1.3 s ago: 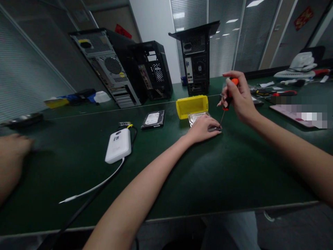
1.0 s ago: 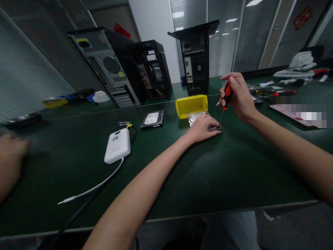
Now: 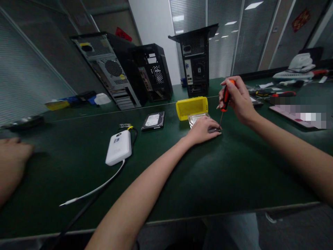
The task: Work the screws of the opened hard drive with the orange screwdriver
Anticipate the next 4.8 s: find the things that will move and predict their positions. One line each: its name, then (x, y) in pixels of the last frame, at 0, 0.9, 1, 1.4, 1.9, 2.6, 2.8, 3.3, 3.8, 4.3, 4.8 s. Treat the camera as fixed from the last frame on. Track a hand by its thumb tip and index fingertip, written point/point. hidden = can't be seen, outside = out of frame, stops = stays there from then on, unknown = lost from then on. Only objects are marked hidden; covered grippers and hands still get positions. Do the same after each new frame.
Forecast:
orange and black screwdriver: (225, 103) (226, 103) (226, 102) (225, 103) (228, 100) (230, 120) (229, 120) (229, 121) (228, 120) stops
left hand: (221, 133)/(222, 131) (202, 105)/(208, 108) (192, 100)/(199, 106) (185, 114)/(188, 114) (185, 119)/(188, 115) (186, 122)/(186, 116) (183, 120)/(183, 112) (183, 119)/(181, 115) (185, 118)/(182, 110) (187, 117)/(187, 112) (186, 116)/(186, 112)
right hand: (229, 84)/(224, 86) (223, 88)/(224, 87) (223, 88)/(224, 87) (221, 91)/(222, 87) (228, 84)/(225, 91) (223, 105)/(224, 108) (221, 107)/(221, 110) (220, 107)/(221, 111) (219, 108)/(220, 111) stops

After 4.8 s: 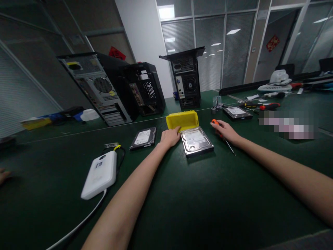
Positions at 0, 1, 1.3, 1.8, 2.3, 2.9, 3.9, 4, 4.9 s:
left hand: (180, 132)/(180, 127) (180, 133)/(181, 129) (179, 132)/(180, 131) (177, 129)/(176, 129) (180, 128)/(181, 128) (205, 133)/(206, 133) stops

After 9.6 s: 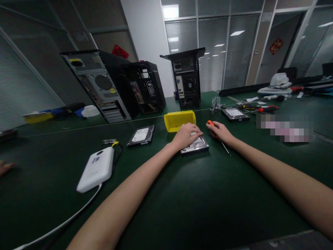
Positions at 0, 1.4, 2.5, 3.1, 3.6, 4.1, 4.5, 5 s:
right hand: (207, 125)/(208, 128) (210, 121)/(210, 125) (210, 131)/(210, 125) (205, 134)/(203, 134) (201, 134)/(200, 134) (204, 132)/(202, 132) (207, 139)/(205, 139) (208, 139)/(207, 140)

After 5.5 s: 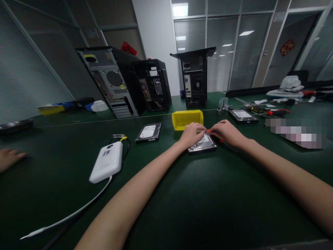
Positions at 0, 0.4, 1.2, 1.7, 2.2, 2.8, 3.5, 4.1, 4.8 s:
orange and black screwdriver: (220, 140) (220, 140) (220, 140) (220, 140) (220, 140) (220, 140) (220, 140) (220, 139) (221, 107)
right hand: (212, 135)/(209, 134) (211, 135)/(208, 136) (211, 136)/(207, 138) (211, 136)/(207, 138) (212, 136)/(207, 137) (214, 136)/(208, 136) (214, 136)/(209, 135) (213, 133)/(216, 130) (219, 105)/(222, 102)

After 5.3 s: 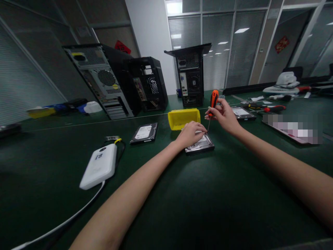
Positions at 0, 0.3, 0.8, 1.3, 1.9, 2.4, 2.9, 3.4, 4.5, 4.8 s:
orange and black screwdriver: (211, 111) (211, 110) (210, 110) (209, 112) (205, 113) (207, 111) (207, 110) (209, 110) (207, 112) (211, 113)
left hand: (204, 132)/(208, 133) (204, 133)/(208, 133) (204, 133)/(208, 133) (205, 133)/(208, 133) (205, 134)/(208, 134) (207, 134)/(209, 133) (210, 138)/(209, 134) stops
right hand: (210, 108)/(212, 104) (209, 109)/(211, 104) (209, 109)/(211, 103) (208, 111)/(209, 105) (200, 116)/(203, 113) (203, 113)/(206, 92) (205, 99)/(204, 95) (205, 103)/(205, 97) (203, 97)/(201, 102) (205, 98)/(208, 104)

